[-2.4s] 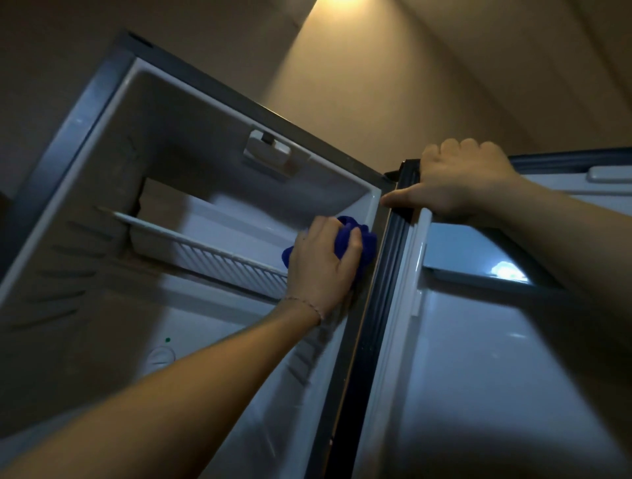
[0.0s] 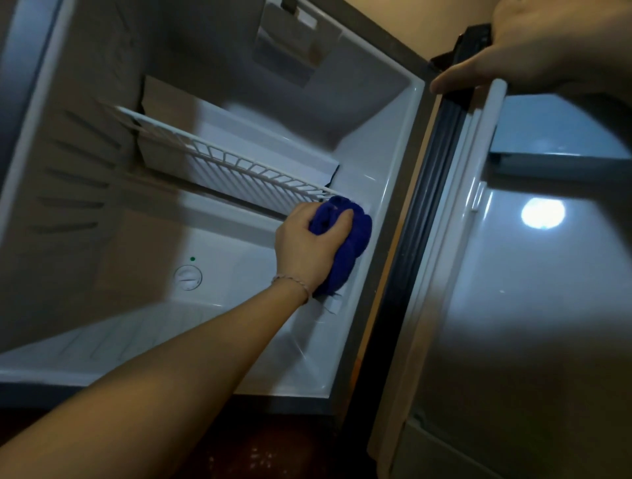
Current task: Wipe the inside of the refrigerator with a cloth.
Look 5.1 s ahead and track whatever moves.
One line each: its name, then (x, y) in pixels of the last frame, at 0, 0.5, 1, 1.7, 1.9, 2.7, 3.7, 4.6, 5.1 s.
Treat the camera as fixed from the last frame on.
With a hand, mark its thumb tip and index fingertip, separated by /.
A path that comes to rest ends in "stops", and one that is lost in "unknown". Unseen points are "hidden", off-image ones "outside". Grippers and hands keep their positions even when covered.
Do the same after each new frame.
blue cloth: hidden hidden hidden hidden hidden (424, 238) (540, 57) (587, 70) outside

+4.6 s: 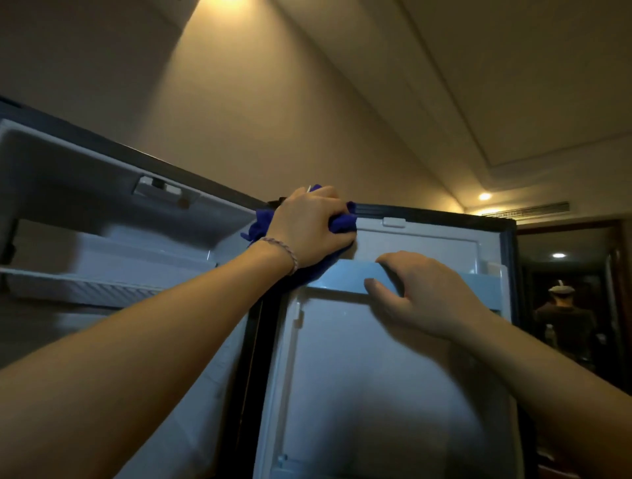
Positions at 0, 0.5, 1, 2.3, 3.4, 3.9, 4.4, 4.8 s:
blue cloth: (326, 237) (384, 257) (353, 261) (358, 248) (411, 260) (353, 226) (438, 250) (434, 242)
left hand: (354, 228)/(343, 221) (415, 221)/(402, 228) (340, 252)/(330, 247) (334, 251)/(325, 267) (332, 256)/(323, 269) (331, 254)/(322, 267) (334, 255)/(323, 268) (336, 257)/(325, 270)
right hand: (364, 279)/(377, 276) (374, 277)/(415, 209) (355, 256)/(364, 211) (339, 236)/(344, 220) (399, 248)/(407, 236) (337, 228)/(348, 214) (424, 241)/(430, 229) (408, 260)/(415, 253)

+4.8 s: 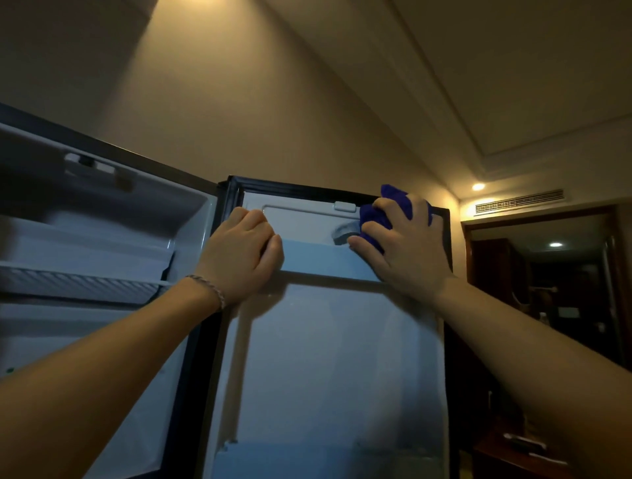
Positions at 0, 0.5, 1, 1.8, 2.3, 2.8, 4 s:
blue cloth: (383, 217) (390, 219) (372, 216) (375, 238) (339, 252) (345, 308) (312, 357)
right hand: (353, 236)/(367, 231) (396, 202)/(409, 205) (354, 215)/(368, 218) (357, 255)/(379, 236) (307, 286)/(318, 237) (318, 354)/(330, 309) (289, 368)/(301, 342)

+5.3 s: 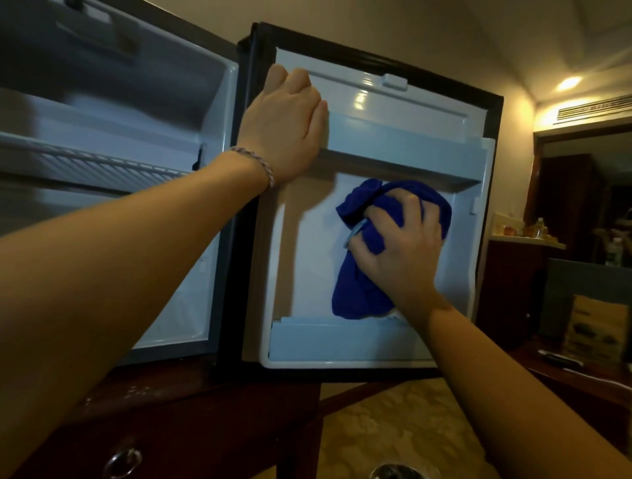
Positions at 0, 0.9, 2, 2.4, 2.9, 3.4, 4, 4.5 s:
blue cloth: (380, 242) (415, 237) (417, 248) (320, 251) (418, 252) (506, 218) (471, 279) (493, 217)
mini refrigerator door: (367, 212) (370, 212) (374, 215) (369, 215) (368, 209) (369, 211) (360, 230) (355, 232)
left hand: (322, 97)/(308, 116) (315, 91)/(298, 110) (317, 92)/(300, 108) (323, 97)/(306, 113) (316, 94)/(300, 105) (313, 90)/(297, 108) (320, 95)/(308, 120) (456, 100)/(419, 129)
right hand: (358, 231)/(371, 213) (389, 222)/(404, 203) (396, 232)/(410, 216) (285, 280)/(290, 261) (415, 237)/(429, 211) (517, 171)/(540, 148) (457, 253)/(490, 224) (492, 176)/(525, 138)

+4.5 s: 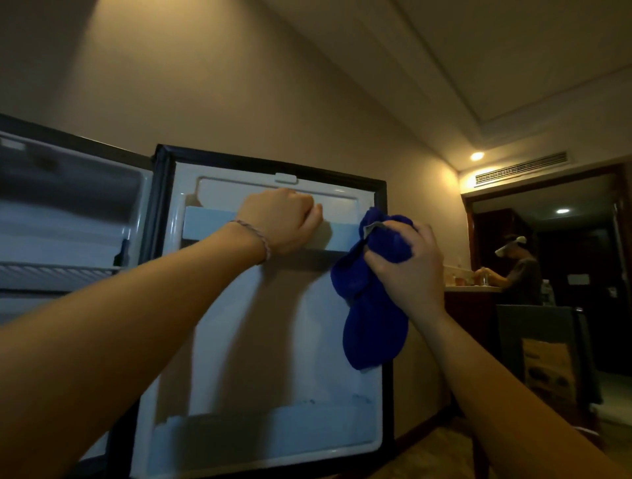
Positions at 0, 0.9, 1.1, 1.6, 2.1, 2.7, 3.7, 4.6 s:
blue cloth: (373, 288) (387, 413) (392, 395) (391, 296) (396, 468) outside (321, 475) (291, 436)
mini refrigerator door: (267, 311) (261, 307) (263, 307) (269, 302) (269, 289) (278, 295) stops
left hand: (322, 198)/(298, 221) (322, 204)/(295, 230) (323, 202)/(295, 228) (320, 201)/(292, 226) (311, 211)/(292, 216) (191, 386)/(166, 385) (199, 377)/(188, 374) (229, 423)/(223, 419)
right hand: (366, 254)/(382, 223) (376, 363)/(386, 336) (375, 341)/(385, 321) (379, 256)/(390, 239) (383, 415)/(399, 387) (327, 451)/(355, 409) (307, 460)/(319, 410) (270, 414)/(277, 366)

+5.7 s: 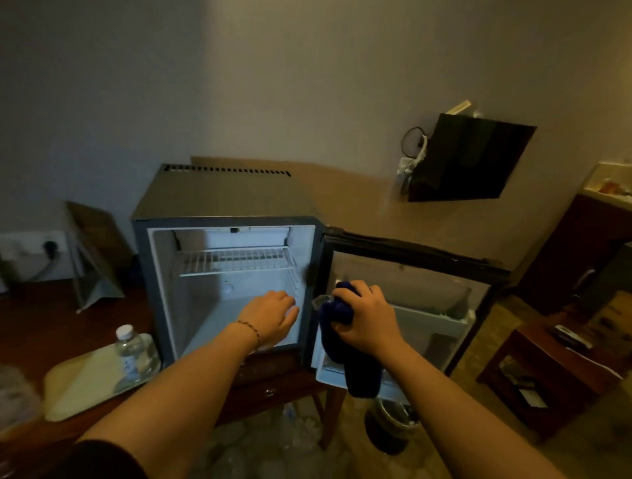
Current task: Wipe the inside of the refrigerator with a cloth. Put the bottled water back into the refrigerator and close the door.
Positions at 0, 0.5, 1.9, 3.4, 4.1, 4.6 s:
blue cloth: (348, 338) (171, 328) (19, 347) (34, 345) stops
white-capped water bottle: (132, 356) (132, 356) hidden (100, 348) (120, 357) (216, 334)
yellow-capped clear bottle: hidden outside outside (1, 396) (53, 404) (182, 369)
left hand: (296, 307)/(291, 308) (81, 331)/(65, 330) outside outside (54, 361)/(45, 355) (172, 337)/(167, 323)
right hand: (335, 323)/(335, 298) (148, 311)/(141, 286) (7, 350)/(5, 339) (103, 348)/(119, 342) (117, 345)/(127, 336) (206, 321)/(218, 317)

